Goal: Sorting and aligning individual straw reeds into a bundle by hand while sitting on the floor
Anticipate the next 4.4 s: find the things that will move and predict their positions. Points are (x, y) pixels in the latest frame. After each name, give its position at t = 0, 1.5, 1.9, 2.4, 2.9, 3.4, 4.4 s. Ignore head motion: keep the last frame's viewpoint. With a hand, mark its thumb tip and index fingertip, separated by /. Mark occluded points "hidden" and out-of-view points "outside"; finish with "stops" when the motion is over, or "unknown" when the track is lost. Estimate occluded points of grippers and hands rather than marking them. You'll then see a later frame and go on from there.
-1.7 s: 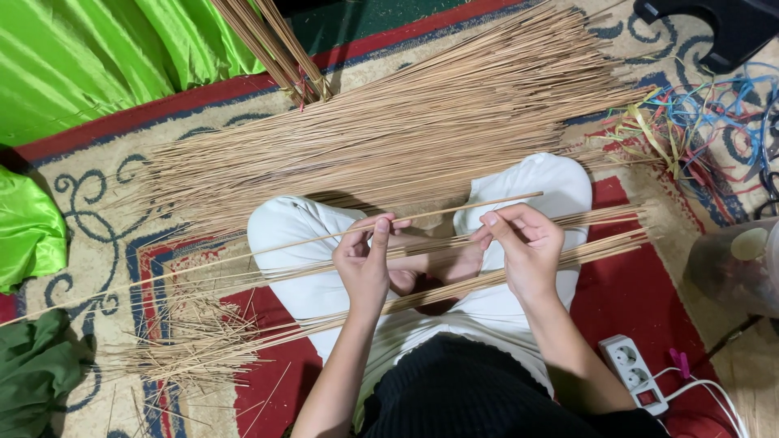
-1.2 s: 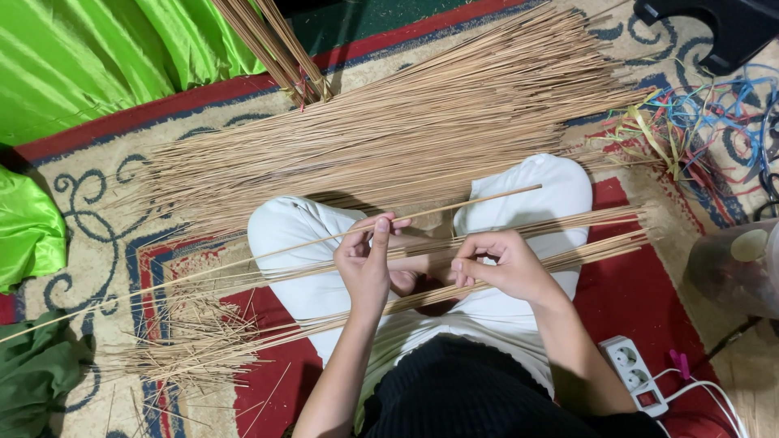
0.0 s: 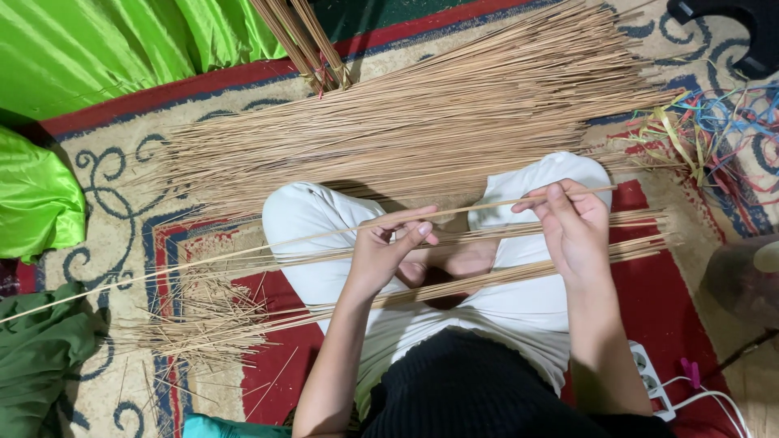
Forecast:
long thin straw reed: (307, 238) (370, 218) (380, 225) (409, 190) (365, 214) (331, 224) (302, 226)
left hand: (434, 229)/(435, 206) (421, 212)/(428, 210) (451, 226)/(457, 223) (430, 234)/(425, 227) (402, 198)/(418, 210) (423, 210)/(430, 209) (409, 208)/(417, 209)
right hand: (553, 187)/(536, 196) (559, 189)/(554, 196) (526, 200)/(516, 202) (581, 184)/(572, 187) (562, 189)/(547, 194) (564, 191)/(552, 200) (548, 188)/(584, 173)

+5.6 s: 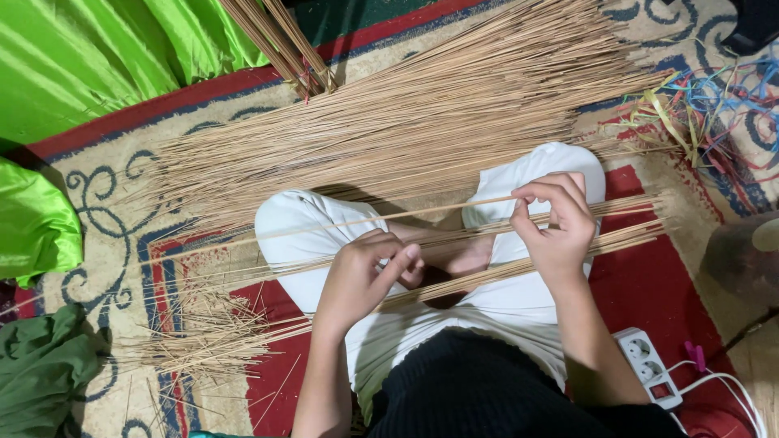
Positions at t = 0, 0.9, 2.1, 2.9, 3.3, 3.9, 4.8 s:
long thin straw reed: (280, 235) (285, 240) (291, 240) (288, 256) (282, 258) (271, 265) (276, 263)
left hand: (420, 249)/(413, 274) (423, 224)/(424, 217) (432, 220)/(430, 223) (423, 233)/(423, 236) (413, 241)/(420, 238) (406, 245)/(408, 243) (409, 242)/(412, 239)
right hand: (517, 197)/(513, 196) (497, 205)/(504, 201) (497, 201)/(514, 200) (495, 215)/(508, 214) (499, 220)/(504, 216) (489, 224)/(494, 222) (506, 217)/(514, 207)

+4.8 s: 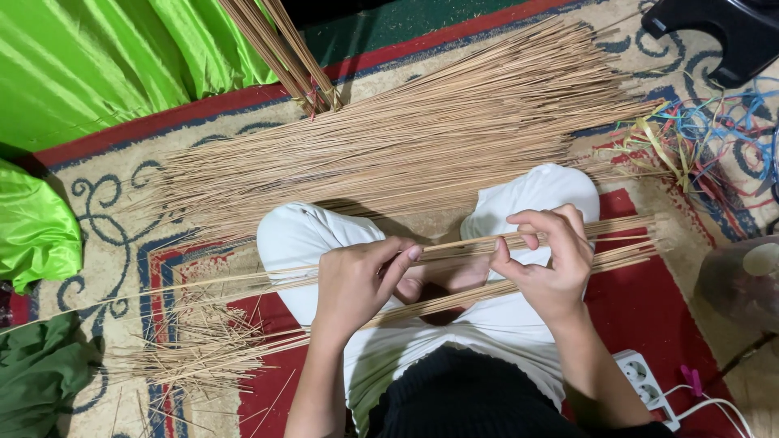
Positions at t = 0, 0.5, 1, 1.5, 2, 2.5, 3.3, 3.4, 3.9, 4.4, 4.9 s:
long thin straw reed: (280, 271) (281, 272) (274, 272) (280, 276) (285, 281) (274, 281) (278, 275) (279, 273) (281, 271) (306, 213) (293, 242)
left hand: (410, 254)/(413, 252) (419, 253)/(421, 251) (416, 251)/(417, 248) (435, 249)/(436, 244) (435, 253)/(436, 229) (409, 246)/(406, 244) (406, 243)/(412, 239) (406, 243)/(412, 239) (406, 244)/(412, 238) (431, 254)/(434, 227) (389, 228)/(401, 234)
right hand: (504, 233)/(512, 223) (498, 231)/(520, 212) (516, 228)/(519, 215) (459, 237)/(477, 234) (469, 233)/(467, 233) (594, 184)/(569, 180) (541, 209)/(519, 198) (544, 207)/(514, 208) (515, 220)/(509, 221) (540, 210)/(530, 214) (533, 213)/(533, 218)

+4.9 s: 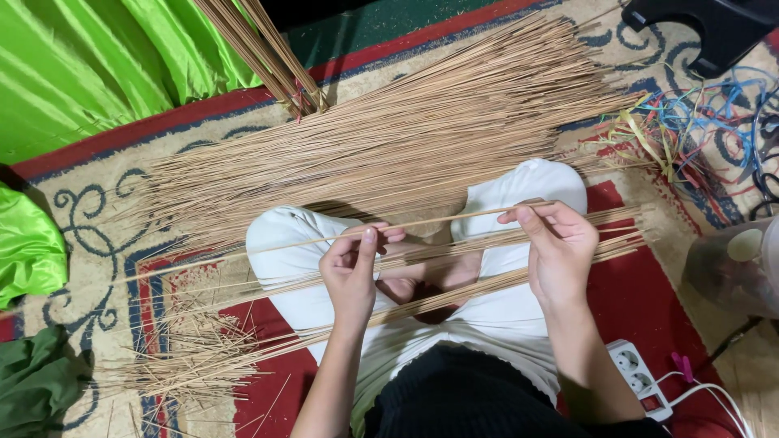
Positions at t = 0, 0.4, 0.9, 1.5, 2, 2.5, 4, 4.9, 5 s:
long thin straw reed: (280, 247) (279, 257) (279, 256) (283, 249) (284, 248) (287, 254) (322, 244) (327, 253) (323, 252)
left hand: (376, 230)/(389, 234) (386, 233)/(396, 237) (378, 230)/(391, 235) (376, 229)/(388, 232) (368, 232)/(379, 236) (392, 236)/(400, 239) (371, 229)/(393, 230) (386, 238)/(405, 241) (379, 236)/(399, 239)
right hand: (520, 210)/(520, 214) (513, 210)/(509, 216) (529, 209)/(500, 207) (518, 212)/(516, 210) (527, 210)/(512, 211) (484, 222)/(482, 224) (513, 209)/(509, 213) (484, 222)/(504, 192) (511, 211)/(563, 205)

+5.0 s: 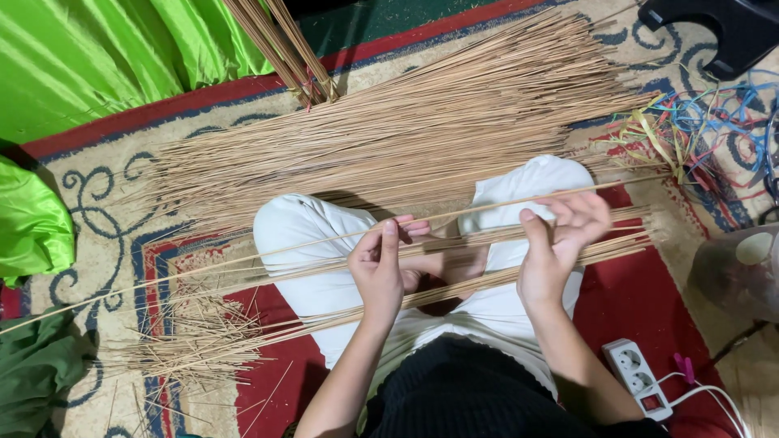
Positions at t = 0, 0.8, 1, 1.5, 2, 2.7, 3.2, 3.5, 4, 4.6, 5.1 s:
long thin straw reed: (335, 238) (337, 241) (337, 239) (339, 240) (341, 230) (353, 244) (353, 245) (353, 245) (354, 246) (352, 247) (368, 239)
left hand: (392, 225)/(411, 228) (413, 227)/(435, 229) (409, 226)/(432, 226) (410, 226)/(434, 229) (408, 227)/(435, 251) (435, 242)/(440, 240) (437, 244)/(442, 241) (435, 242)/(439, 240) (437, 241)/(439, 239) (437, 240)/(439, 238) (404, 230)/(404, 231)
right hand: (524, 205)/(578, 200) (479, 223)/(479, 226) (492, 218)/(481, 222) (475, 220)/(479, 214) (498, 212)/(502, 196) (469, 233)/(478, 211) (470, 234)/(479, 218) (484, 232)/(484, 217) (473, 230)/(480, 215) (485, 227)/(484, 214) (496, 214)/(501, 217)

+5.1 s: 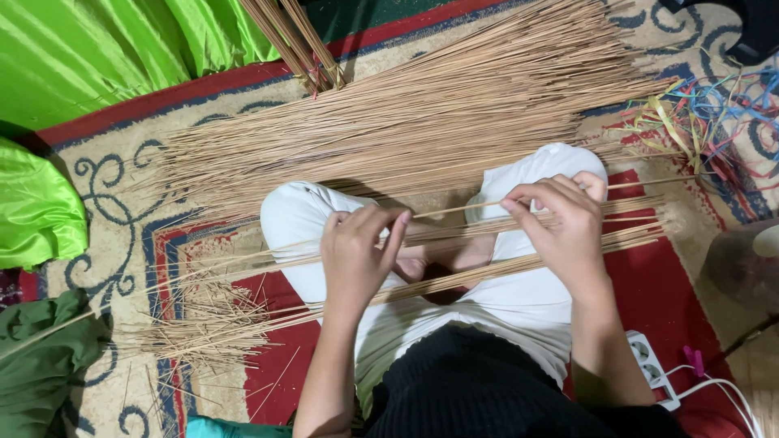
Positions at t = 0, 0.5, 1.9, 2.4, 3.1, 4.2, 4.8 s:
long thin straw reed: (371, 225) (436, 241) (432, 224) (440, 235) (438, 243) (443, 230) (442, 241)
left hand: (407, 216)/(408, 217) (432, 236)/(423, 251) (405, 227)/(391, 240) (434, 240)/(424, 245) (428, 249)/(424, 250) (412, 235)/(397, 245) (415, 250)/(401, 253)
right hand: (502, 200)/(507, 203) (479, 215)/(494, 239) (552, 174)/(561, 209) (517, 191)/(535, 231) (528, 187)/(545, 231) (580, 173)/(590, 221) (552, 184)/(569, 229)

